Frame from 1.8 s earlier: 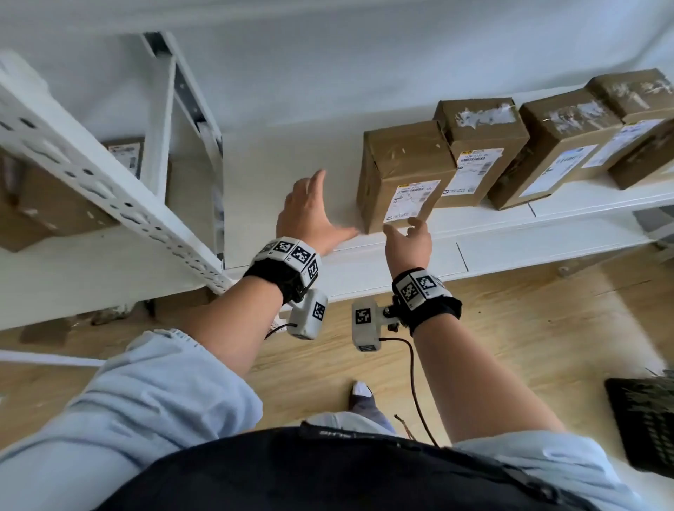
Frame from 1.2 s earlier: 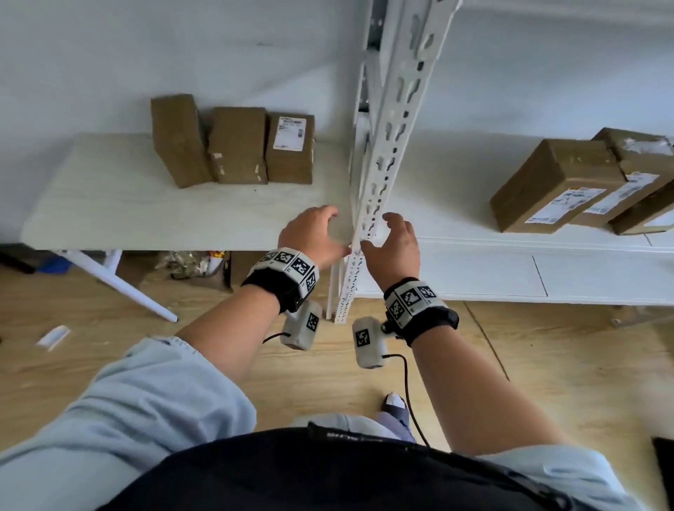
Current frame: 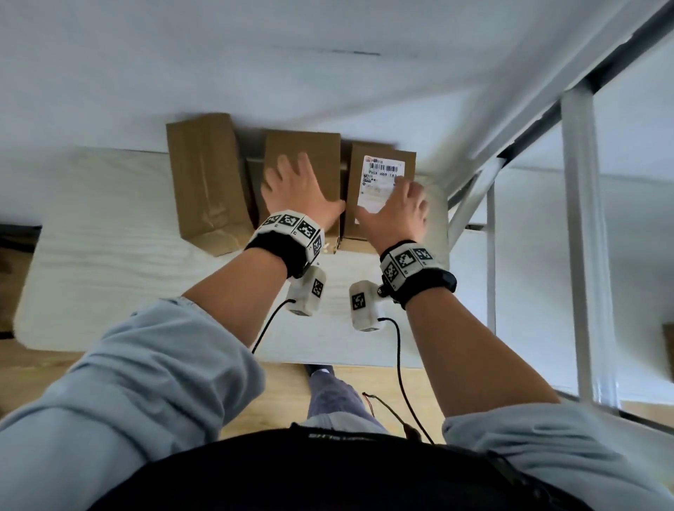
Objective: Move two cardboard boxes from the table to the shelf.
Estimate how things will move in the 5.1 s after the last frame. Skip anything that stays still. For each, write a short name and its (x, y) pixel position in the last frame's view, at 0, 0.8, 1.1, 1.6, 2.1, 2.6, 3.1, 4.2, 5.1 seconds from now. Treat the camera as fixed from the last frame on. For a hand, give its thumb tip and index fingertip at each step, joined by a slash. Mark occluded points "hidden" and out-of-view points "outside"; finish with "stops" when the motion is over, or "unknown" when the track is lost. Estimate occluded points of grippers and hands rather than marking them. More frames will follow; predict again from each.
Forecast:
small cardboard box with barcode label: (379, 195) (382, 211) (392, 252) (402, 425) outside outside outside outside outside
wide taped cardboard box: (302, 188) (297, 202) (286, 249) (263, 470) outside outside outside outside outside
left hand: (342, 202)/(298, 155) (339, 216)/(291, 167) (331, 264)/(281, 202) (301, 460)/(260, 364) outside/(413, 496) outside outside outside/(650, 308) outside/(663, 331)
right hand: (357, 207)/(398, 182) (344, 223)/(403, 191) (344, 274)/(413, 238) (342, 467)/(429, 434) outside outside outside (668, 429)/outside outside

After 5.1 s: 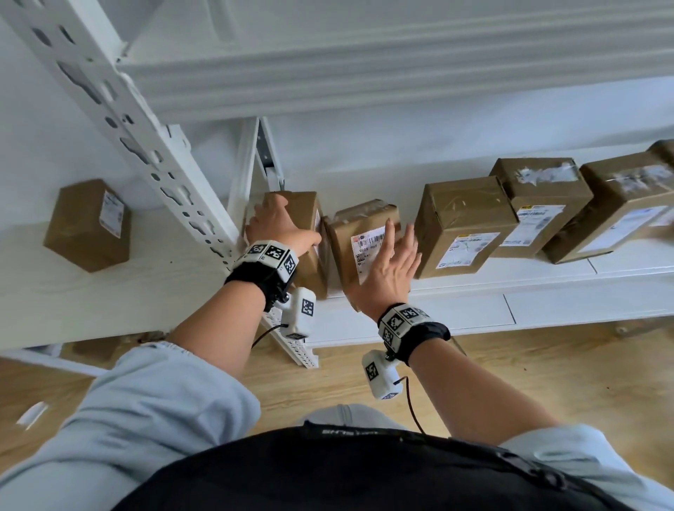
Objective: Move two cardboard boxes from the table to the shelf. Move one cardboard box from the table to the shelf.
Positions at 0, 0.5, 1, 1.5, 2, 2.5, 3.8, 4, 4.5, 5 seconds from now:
small cardboard box with barcode label: (363, 248) (370, 254) (384, 239) (402, 228) stops
wide taped cardboard box: (295, 240) (309, 241) (310, 228) (305, 182) (316, 189) (327, 195) (330, 181) stops
left hand: (315, 242)/(285, 206) (310, 250)/(302, 208) (322, 231)/(287, 194) (300, 193)/(231, 176) (301, 241)/(274, 216) (319, 229)/(291, 206) (129, 332)/(134, 306) (68, 319)/(68, 294) (43, 241)/(16, 228) (81, 221)/(51, 220)
right hand: (346, 276)/(395, 221) (350, 262)/(384, 218) (379, 255)/(371, 202) (334, 202)/(377, 160) (317, 214)/(364, 143) (338, 221)/(353, 195) (134, 316)/(142, 277) (77, 300)/(81, 262) (62, 231)/(74, 208) (90, 223)/(99, 227)

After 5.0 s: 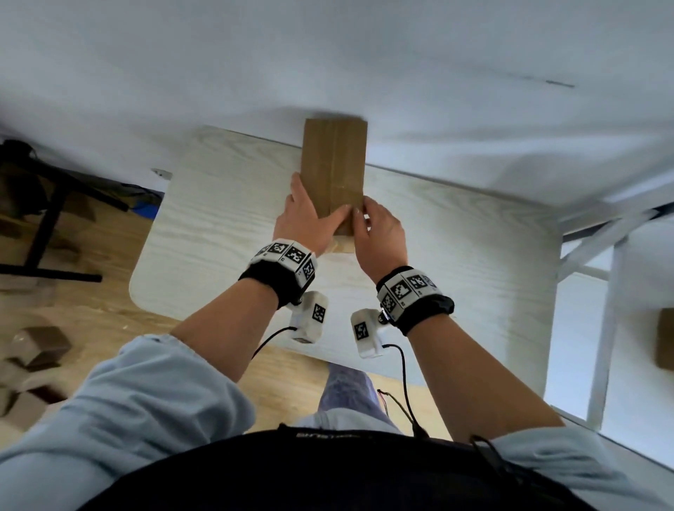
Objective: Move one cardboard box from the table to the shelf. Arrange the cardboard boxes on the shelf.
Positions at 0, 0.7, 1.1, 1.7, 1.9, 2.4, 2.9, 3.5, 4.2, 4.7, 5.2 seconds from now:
wide taped cardboard box: (666, 337) (666, 337) (666, 337) (666, 337) (666, 337) (666, 337) (666, 337) (666, 337) (666, 337) outside outside
tall cardboard box with yellow-marked label: (333, 179) (306, 309) outside outside outside outside outside outside outside outside outside
left hand: (348, 205)/(293, 174) (337, 377)/(268, 301) outside outside outside outside outside outside outside outside outside
right hand: (356, 211)/(355, 210) (325, 409)/(330, 367) outside outside outside outside outside outside outside outside outside

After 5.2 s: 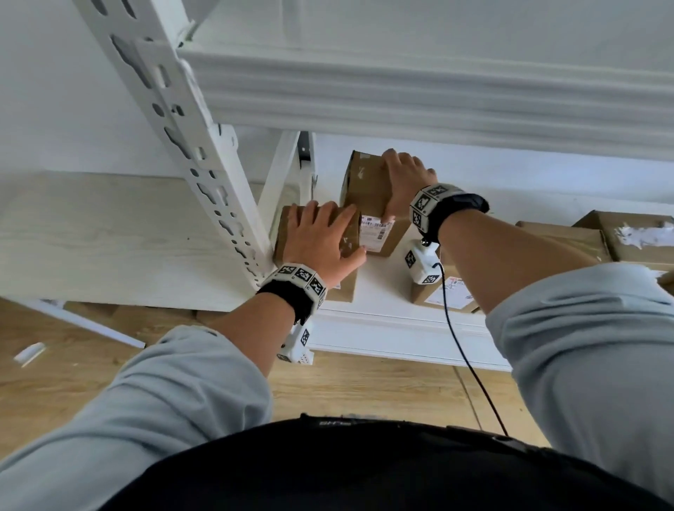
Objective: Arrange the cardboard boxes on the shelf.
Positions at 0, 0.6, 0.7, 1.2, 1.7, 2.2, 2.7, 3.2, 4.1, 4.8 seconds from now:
small cardboard box with barcode label: (448, 284) (448, 284) (448, 284) (448, 284) (448, 284) (516, 342) (494, 308) (501, 302) (495, 285) (469, 265)
wide taped cardboard box: (377, 202) (396, 251) (397, 255) (398, 275) (401, 275) (401, 275) (400, 272) (403, 273) (391, 255) (391, 255)
cardboard box with clear-taped top: (563, 242) (563, 242) (563, 242) (563, 242) (563, 242) (563, 242) (563, 242) (563, 242) (587, 293) (582, 284)
left hand: (363, 248)/(351, 209) (349, 232)/(349, 205) (355, 236)/(351, 205) (352, 247)/(350, 222) (392, 251)/(376, 204) (419, 288)/(432, 228) (414, 283)/(430, 227) (433, 297)/(431, 226) (475, 301)/(498, 243) (642, 292)/(638, 214)
right hand: (385, 225)/(387, 168) (413, 275)/(406, 211) (411, 280)/(406, 216) (411, 300)/(408, 234) (429, 303)/(446, 202) (453, 295)/(461, 243) (468, 317)/(471, 238) (465, 312)/(482, 226) (535, 308)/(539, 233) (670, 307)/outside

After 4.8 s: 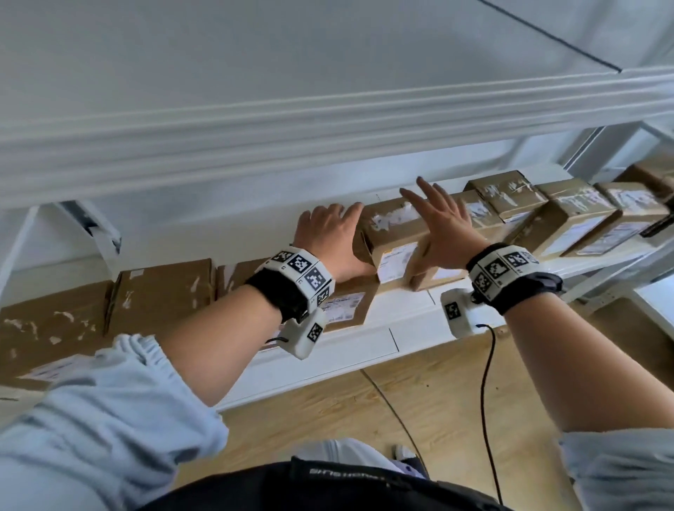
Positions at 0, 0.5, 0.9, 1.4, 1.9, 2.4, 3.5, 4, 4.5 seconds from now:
cardboard box with white torn patch: (394, 242) (403, 243) (407, 261) (408, 266) (406, 266) (394, 260) stops
narrow cardboard box with tape scraps: (458, 242) (456, 238) (461, 246) (464, 254) (464, 255) (479, 241) stops
cardboard box with white-flecked top: (507, 202) (507, 202) (507, 202) (507, 202) (507, 202) (507, 202) (532, 229) (539, 233) (547, 221)
cardboard box with streaky tape and large label: (560, 219) (560, 219) (560, 219) (560, 219) (560, 219) (560, 219) (553, 226) (566, 230) (589, 215)
left hand: (377, 270)/(358, 205) (413, 254)/(394, 203) (419, 274)/(399, 218) (421, 281)/(402, 224) (419, 278)/(402, 215) (512, 235)/(495, 173) (536, 241)/(523, 185) (538, 247)/(527, 192) (597, 231)/(578, 172)
right hand: (414, 273)/(407, 188) (464, 256)/(440, 195) (471, 263)/(445, 203) (471, 273)/(444, 212) (465, 273)/(443, 210) (526, 246)/(510, 170) (582, 241)/(559, 185) (586, 247)/(561, 190) (608, 242)/(592, 176)

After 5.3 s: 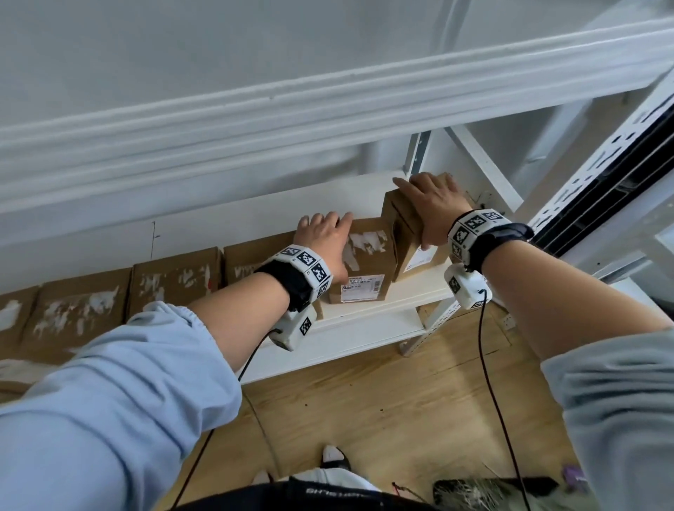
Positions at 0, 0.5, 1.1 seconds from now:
cardboard box with white label residue: (361, 260) (354, 264) (354, 273)
brown cardboard box with tape strip: (423, 232) (422, 246) (418, 251)
left hand: (346, 283)/(347, 216) (348, 287)/(332, 229) (349, 297)/(332, 235)
right hand: (422, 250)/(399, 182) (422, 271)/(399, 204) (408, 277)/(389, 207)

